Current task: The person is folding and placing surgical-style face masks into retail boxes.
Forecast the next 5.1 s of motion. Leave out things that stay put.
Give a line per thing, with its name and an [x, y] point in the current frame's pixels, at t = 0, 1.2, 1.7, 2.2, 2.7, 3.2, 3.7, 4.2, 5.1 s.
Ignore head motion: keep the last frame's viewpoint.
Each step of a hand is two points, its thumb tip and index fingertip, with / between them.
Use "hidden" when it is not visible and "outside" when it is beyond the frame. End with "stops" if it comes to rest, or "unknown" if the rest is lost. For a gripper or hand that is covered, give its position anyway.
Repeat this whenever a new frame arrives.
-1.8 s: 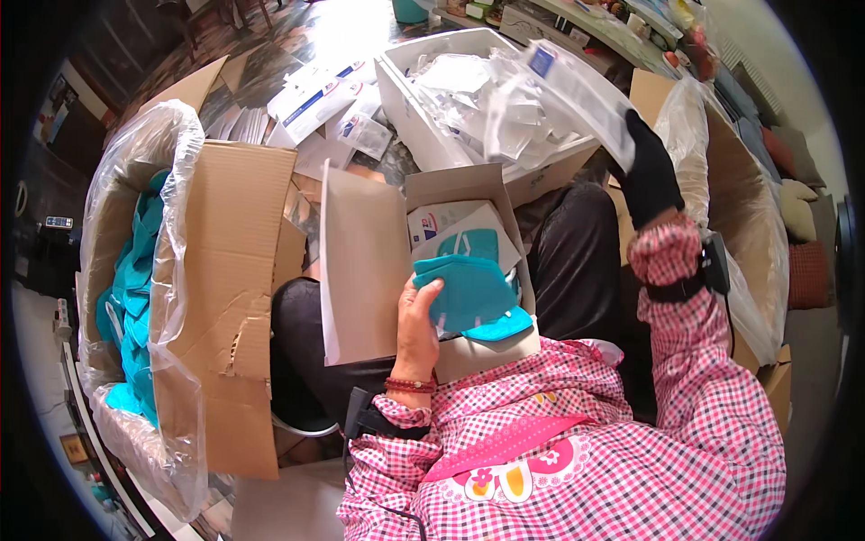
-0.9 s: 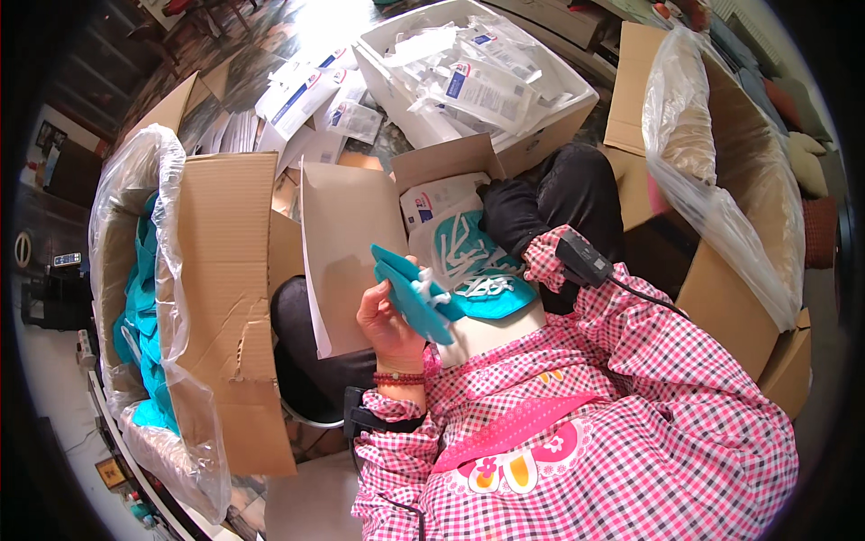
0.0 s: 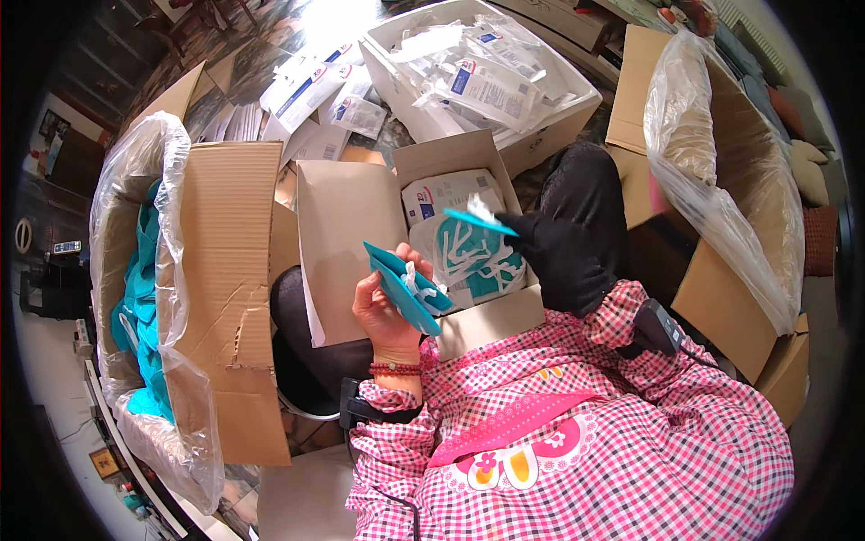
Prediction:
stack of teal face masks: [403, 288] [366, 280] [397, 274] [455, 276] [477, 275] [495, 293] [502, 248] [505, 243] [528, 247]
teal face mask: [480, 222] [360, 237] hidden hidden hidden hidden hidden hidden hidden
teal face mask: [495, 276] [465, 261] [476, 240] [503, 258] hidden hidden hidden hidden hidden
left hand: [377, 273]/[393, 257] [345, 278]/[362, 260] [363, 268]/[388, 235] [417, 262]/[431, 233] [460, 257]/[451, 238] [470, 255]/[466, 249] [482, 271]/[459, 244] [500, 308]/[483, 304] [481, 273]/[486, 242]
right hand: [510, 244]/[499, 217] [479, 279]/[468, 249] [492, 215]/[492, 200] [496, 227]/[490, 220] [479, 278]/[472, 226] [487, 278]/[484, 260] [504, 229]/[497, 227] [505, 220]/[502, 225] [531, 217]/[522, 218]

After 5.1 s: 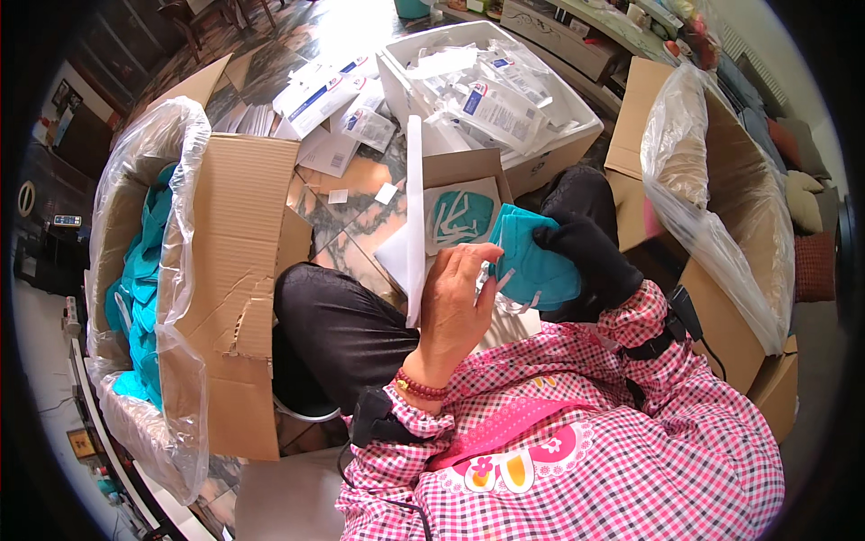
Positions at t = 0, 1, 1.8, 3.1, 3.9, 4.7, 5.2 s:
stack of teal face masks: [532, 260] [532, 266] [602, 214] [523, 403] [585, 423] [601, 434] [562, 387]
left hand: [487, 281]/[494, 251] [509, 285]/[501, 241] [455, 287]/[450, 296] [514, 283]/[495, 314] [534, 427]/[536, 416] [501, 460]/[502, 454] [522, 403]/[528, 388]
right hand: [536, 232]/[527, 233] [532, 253]/[526, 243] [611, 195]/[596, 188] [505, 416]/[469, 385] [565, 392]/[540, 387] [573, 422]/[551, 426] [531, 370]/[559, 383]

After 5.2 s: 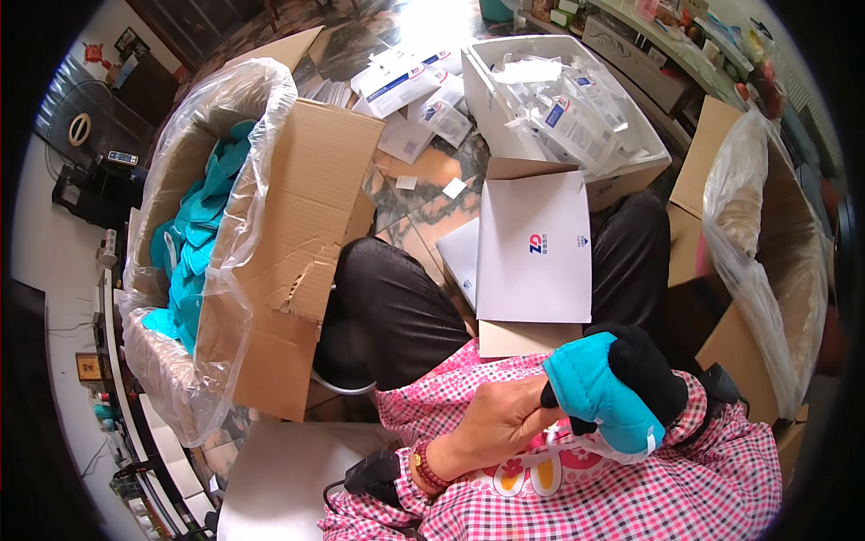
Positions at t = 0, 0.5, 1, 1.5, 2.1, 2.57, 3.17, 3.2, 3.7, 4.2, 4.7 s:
stack of teal face masks: [601, 395] [642, 443] [701, 323] [643, 314] [629, 297] [609, 290] [598, 298] [598, 297] [610, 308] [697, 252] [548, 248]
left hand: [560, 405]/[567, 393] [521, 445]/[510, 448] [369, 365]/[378, 385] [319, 354]/[342, 336] [354, 337]/[344, 329] [563, 336]/[550, 317] [546, 325]/[546, 318] [546, 325]/[547, 318] [531, 358]/[526, 355] [381, 393]/[380, 391] [335, 347]/[328, 336]
right hand: [581, 371]/[602, 388] [620, 426]/[602, 416] [657, 353]/[629, 325] [612, 309]/[590, 276] [602, 296]/[580, 258] [589, 276]/[572, 240] [564, 293]/[563, 252] [563, 295]/[563, 252] [579, 350]/[574, 268] [665, 318]/[670, 273] [559, 231]/[561, 221]

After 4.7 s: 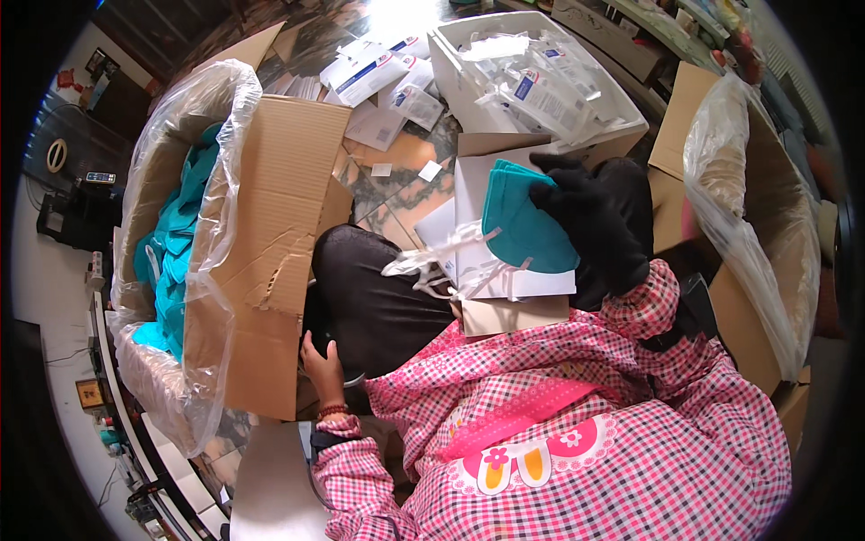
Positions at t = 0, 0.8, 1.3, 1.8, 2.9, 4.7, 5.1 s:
stack of teal face masks: [524, 219] [535, 221] [548, 225] [555, 229] [573, 205] [574, 226] [560, 399]
left hand: [322, 340]/[315, 330] [521, 294]/[519, 291] [468, 335]/[470, 338] [463, 306]/[469, 299] [505, 315]/[502, 316] [483, 353]/[479, 364] [517, 298]/[509, 314]
right hand: [534, 200]/[535, 190] [545, 189]/[538, 193] [557, 195]/[542, 204] [564, 194]/[548, 202] [588, 180]/[582, 175] [577, 199]/[581, 181] [553, 356]/[529, 342]

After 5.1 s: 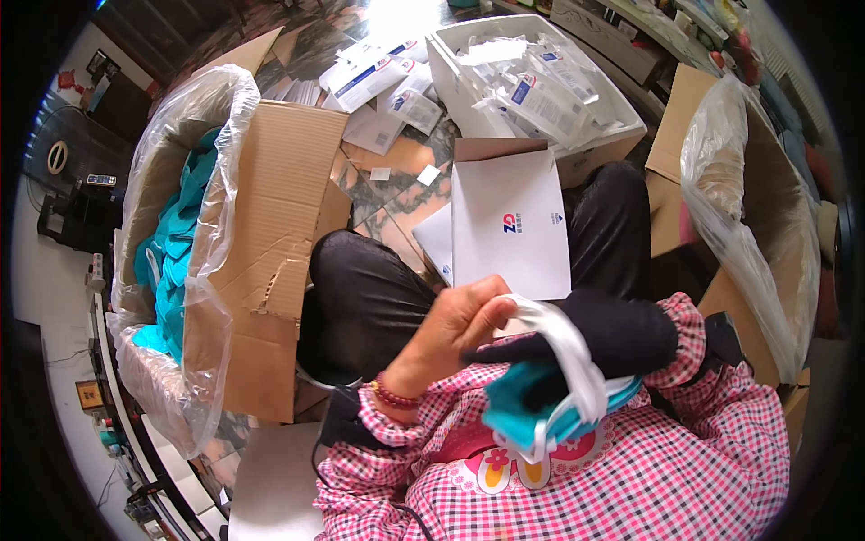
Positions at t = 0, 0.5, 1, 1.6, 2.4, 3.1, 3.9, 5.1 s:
stack of teal face masks: [554, 406] [578, 430] [604, 430] [619, 450] [593, 453] [560, 409] [589, 414] [539, 385]
left hand: [508, 305]/[501, 321] [533, 395]/[513, 391] [461, 399]/[449, 407] [425, 459]/[414, 476] [417, 410]/[407, 428] [471, 364]/[494, 379] [450, 383]/[459, 392] [338, 336]/[332, 328]
right hand: [547, 363]/[523, 349] [560, 397]/[550, 385] [590, 410]/[565, 409] [620, 444]/[592, 443] [586, 422]/[564, 426] [539, 373]/[518, 381] [560, 385]/[544, 383] [528, 342]/[519, 338]

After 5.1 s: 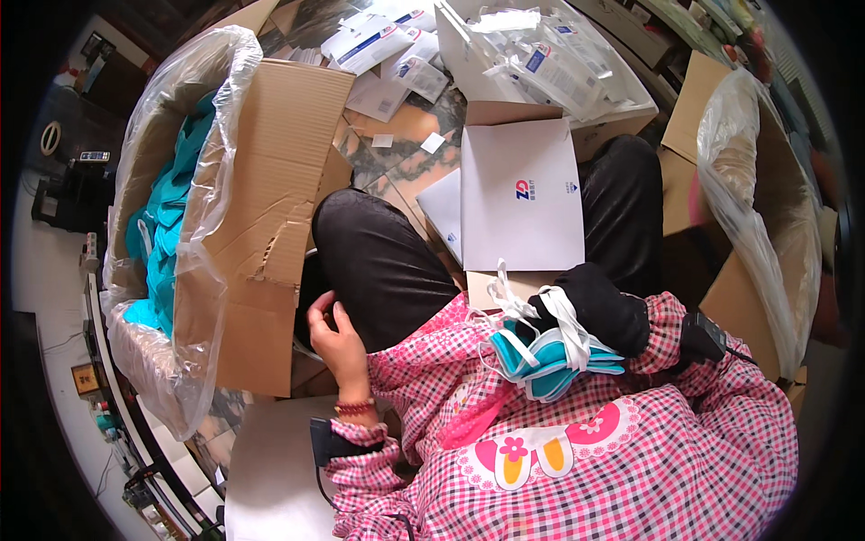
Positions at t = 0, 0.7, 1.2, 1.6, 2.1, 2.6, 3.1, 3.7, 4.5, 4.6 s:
left hand: [338, 304]/[331, 295] [513, 320]/[510, 272] [505, 336]/[506, 268] [508, 329]/[506, 308] [494, 315]/[501, 306] [495, 315]/[495, 299] [495, 326]/[499, 310] [498, 327]/[498, 306] [472, 335]/[469, 332] [456, 335]/[455, 332]
right hand: [542, 314]/[532, 310] [534, 322]/[528, 317] [534, 330]/[535, 327] [533, 321]/[527, 317] [534, 324]/[533, 315] [536, 319]/[531, 307] [533, 323]/[532, 310] [532, 320]/[536, 311] [556, 339]/[558, 327] [562, 341]/[560, 328]

